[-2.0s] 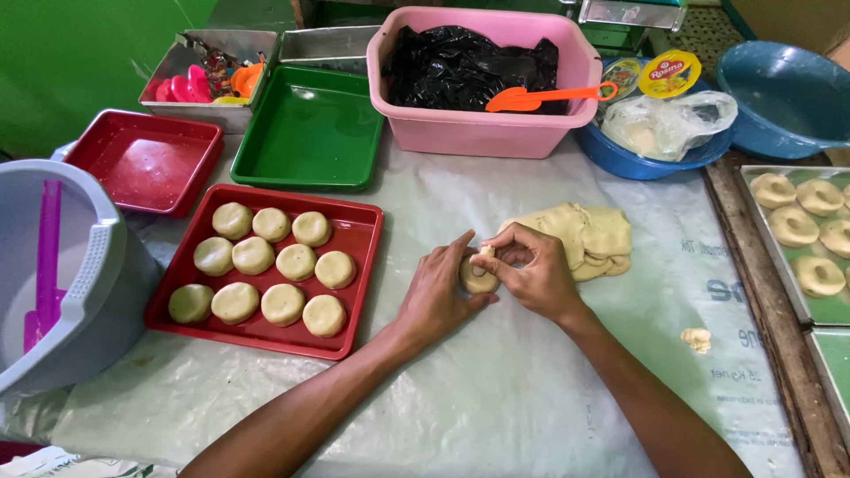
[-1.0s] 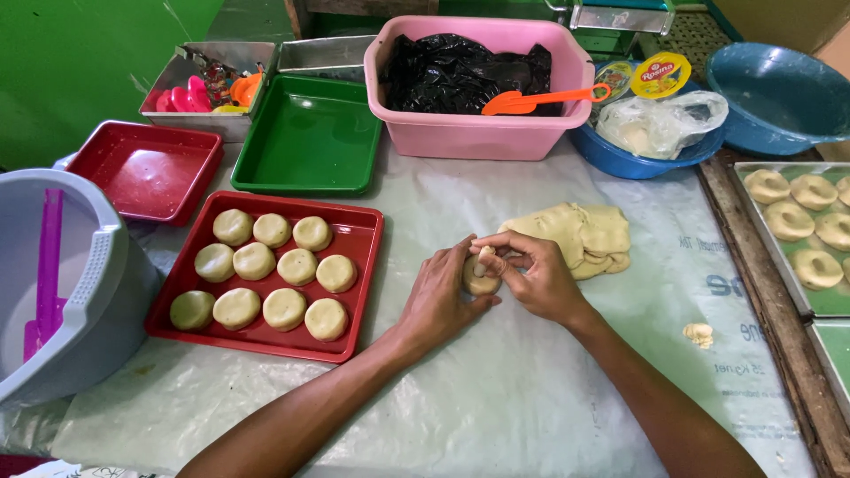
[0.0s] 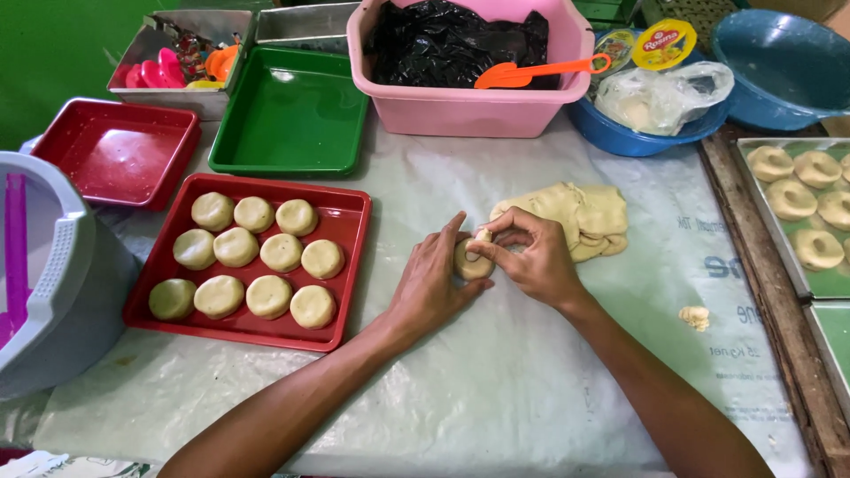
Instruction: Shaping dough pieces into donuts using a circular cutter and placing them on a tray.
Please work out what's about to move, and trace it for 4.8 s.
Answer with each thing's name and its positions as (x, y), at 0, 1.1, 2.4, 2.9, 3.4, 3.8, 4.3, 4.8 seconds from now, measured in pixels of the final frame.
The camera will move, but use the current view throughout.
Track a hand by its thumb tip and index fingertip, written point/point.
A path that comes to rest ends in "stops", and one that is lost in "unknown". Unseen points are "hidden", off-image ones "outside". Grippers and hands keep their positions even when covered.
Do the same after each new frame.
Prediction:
round dough piece: (471, 260) (478, 261) (474, 259) (478, 264) (486, 260) (485, 254) (484, 252) (794, 222)
white tube cutter: (477, 247) (521, 289) (527, 323) stops
left hand: (485, 289)/(463, 214) (490, 286)/(477, 261) (485, 267)/(462, 251) (478, 268)/(464, 232) (488, 296)/(461, 229) (480, 282)/(453, 213) (503, 288)/(476, 223) (655, 336)/(659, 265)
right hand: (468, 248)/(480, 231) (510, 258)/(503, 257) (496, 261)/(484, 245) (486, 266)/(481, 243) (500, 250)/(493, 238) (501, 246)/(492, 237) (501, 251)/(500, 234) (837, 227)/(811, 208)

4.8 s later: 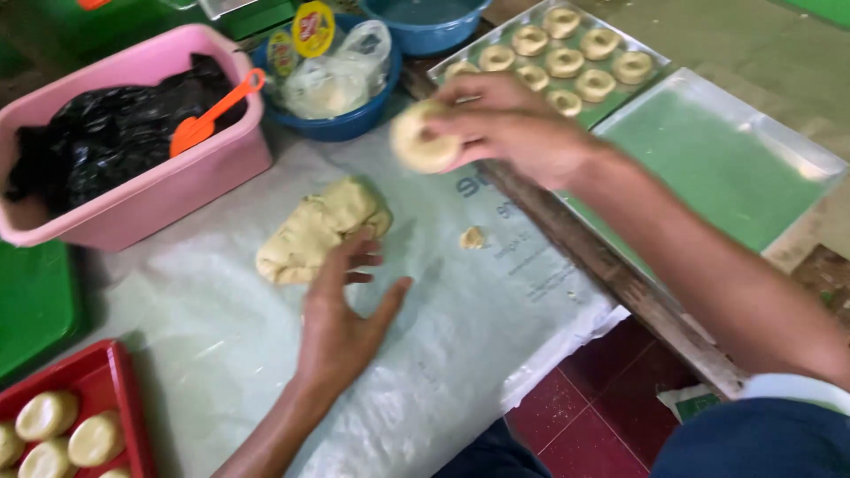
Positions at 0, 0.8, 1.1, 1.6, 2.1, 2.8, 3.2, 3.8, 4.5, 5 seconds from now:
round dough piece: (425, 137) (573, 179) stops
round dough piece: (46, 414) (46, 414) (46, 414) (46, 414) (46, 414) (46, 414) (46, 414) (52, 418) (64, 414) (63, 417)
left hand: (405, 289)/(367, 231) (601, 300)/(635, 242) (599, 312)/(624, 247) (595, 316)/(620, 250) (484, 365)/(479, 278) (282, 433)/(286, 404) (271, 411)/(280, 389) (252, 412)/(261, 394) (260, 419)/(267, 410) (264, 417)/(273, 405)
right hand: (437, 129)/(426, 120) (582, 164)/(584, 164) (585, 170)/(587, 166) (604, 169)/(597, 166) (551, 168)/(545, 162) (170, 398)/(153, 399) (71, 445)/(70, 442) (86, 423)/(55, 416) (79, 413)/(42, 409) (57, 439)/(35, 408)

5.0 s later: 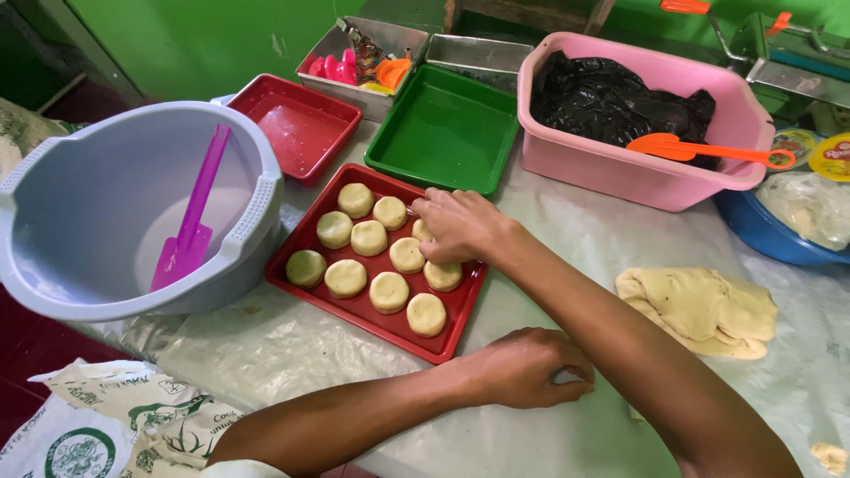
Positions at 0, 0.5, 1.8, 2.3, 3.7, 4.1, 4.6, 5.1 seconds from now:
round dough piece: (422, 230) (432, 235) (615, 306) (613, 329) (591, 315) (589, 329) stops
white tube cutter: (635, 413) (635, 413) (635, 413) (635, 413) (637, 382) (649, 349) (630, 318) (624, 319)
left hand: (579, 388)/(581, 385) (581, 386)/(584, 383) (630, 294)/(639, 309) (656, 362)/(639, 342) (604, 347)/(615, 298) (600, 355)/(602, 314) (610, 361)/(600, 310) (606, 362)/(601, 311)
right hand: (427, 244)/(427, 213) (444, 240)/(447, 228) (639, 323)/(650, 278) (616, 339)/(629, 301) (627, 379)/(652, 373) (649, 351)/(654, 324) (636, 326)/(647, 299) (630, 327)/(634, 303)

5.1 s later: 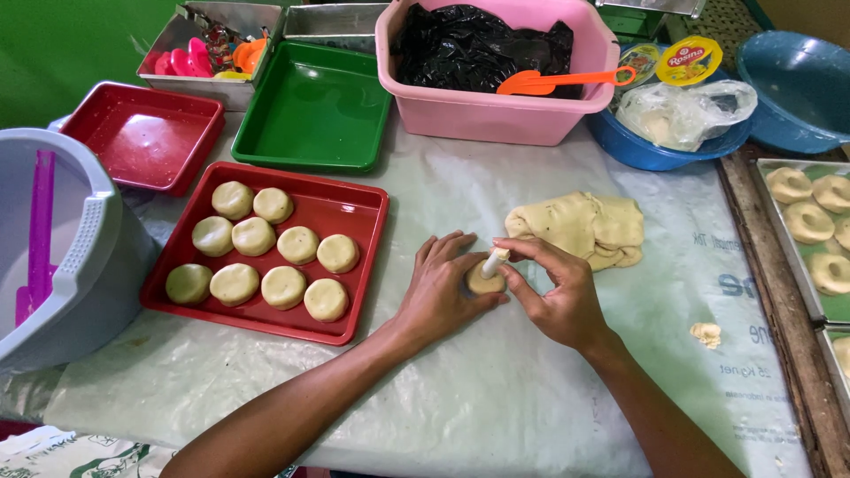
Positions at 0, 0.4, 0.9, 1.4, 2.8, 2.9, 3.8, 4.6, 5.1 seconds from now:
white tube cutter: (494, 262) (496, 262) (493, 270) (505, 271) (492, 276) (492, 276) (495, 276) stops
left hand: (499, 304)/(490, 257) (498, 302)/(489, 259) (502, 308)/(487, 259) (468, 282)/(488, 253) (486, 283)/(482, 273) (486, 281)/(482, 273) (496, 311)/(482, 263) stops
right hand: (498, 268)/(495, 245) (502, 254)/(493, 243) (495, 265)/(488, 252) (492, 267)/(500, 257) (487, 271)/(487, 262) (488, 271)/(487, 261) (488, 269)/(482, 257) (486, 269)/(483, 255) (496, 277)/(485, 262)

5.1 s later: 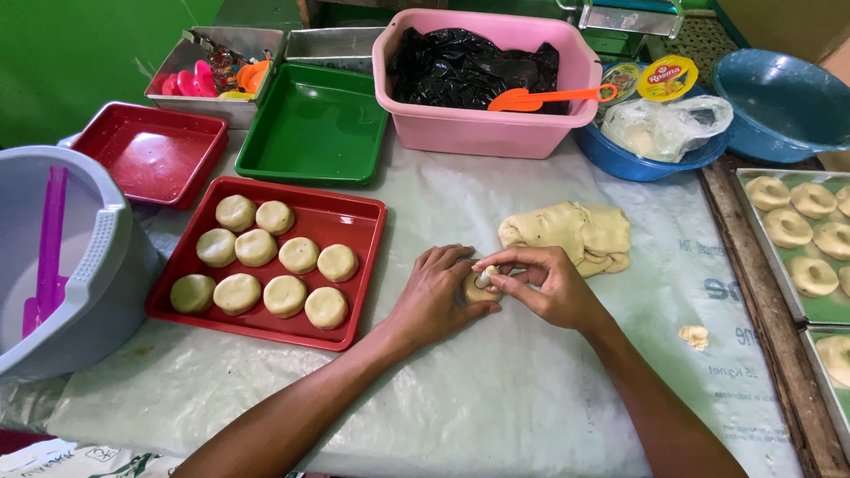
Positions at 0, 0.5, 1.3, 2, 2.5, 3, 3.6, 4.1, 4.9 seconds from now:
left hand: (491, 311)/(481, 267) (494, 312)/(482, 265) (493, 312)/(481, 266) (492, 311)/(479, 268) (497, 306)/(477, 262) (504, 303)/(480, 257) (489, 320)/(481, 260) (489, 317)/(481, 262) (501, 290)/(497, 290)
right hand: (491, 280)/(479, 266) (482, 279)/(487, 261) (485, 278)/(490, 261) (483, 280)/(482, 263) (484, 277)/(494, 263) (484, 278)/(491, 261) (485, 276)/(490, 261) (491, 270)/(488, 247) (518, 261)/(506, 253)

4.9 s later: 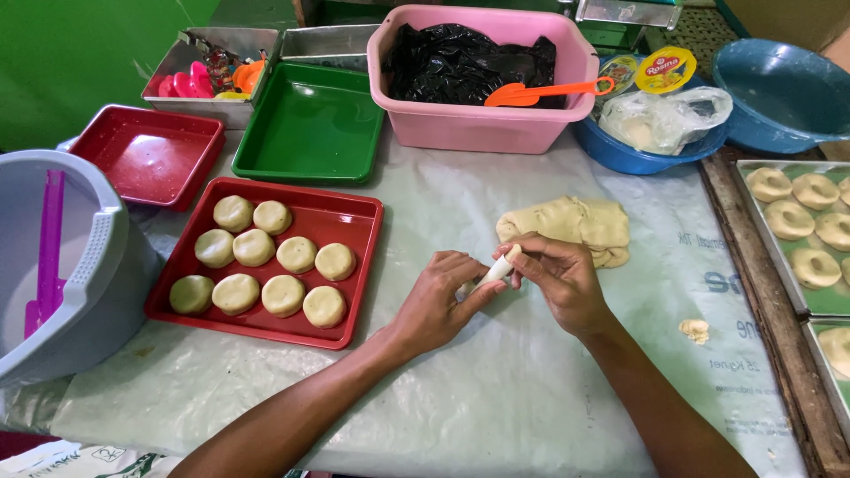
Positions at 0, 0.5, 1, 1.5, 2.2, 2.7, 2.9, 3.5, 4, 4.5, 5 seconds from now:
thin dough scrap: (514, 252) (516, 249) (516, 255) (521, 254) (526, 252) (529, 255) (534, 249) (554, 248) (542, 240) stops
left hand: (500, 286)/(495, 286) (496, 285)/(491, 286) (495, 288)/(484, 289) stops
right hand: (516, 256)/(504, 249) (516, 253)/(509, 250) (506, 266)/(500, 251) (514, 257)/(510, 246) (522, 254)/(518, 239) (519, 260)/(511, 249) (524, 254)/(515, 240) (539, 251)/(532, 245) (537, 248)/(526, 241) (544, 242)/(538, 254) (541, 245)/(537, 260)

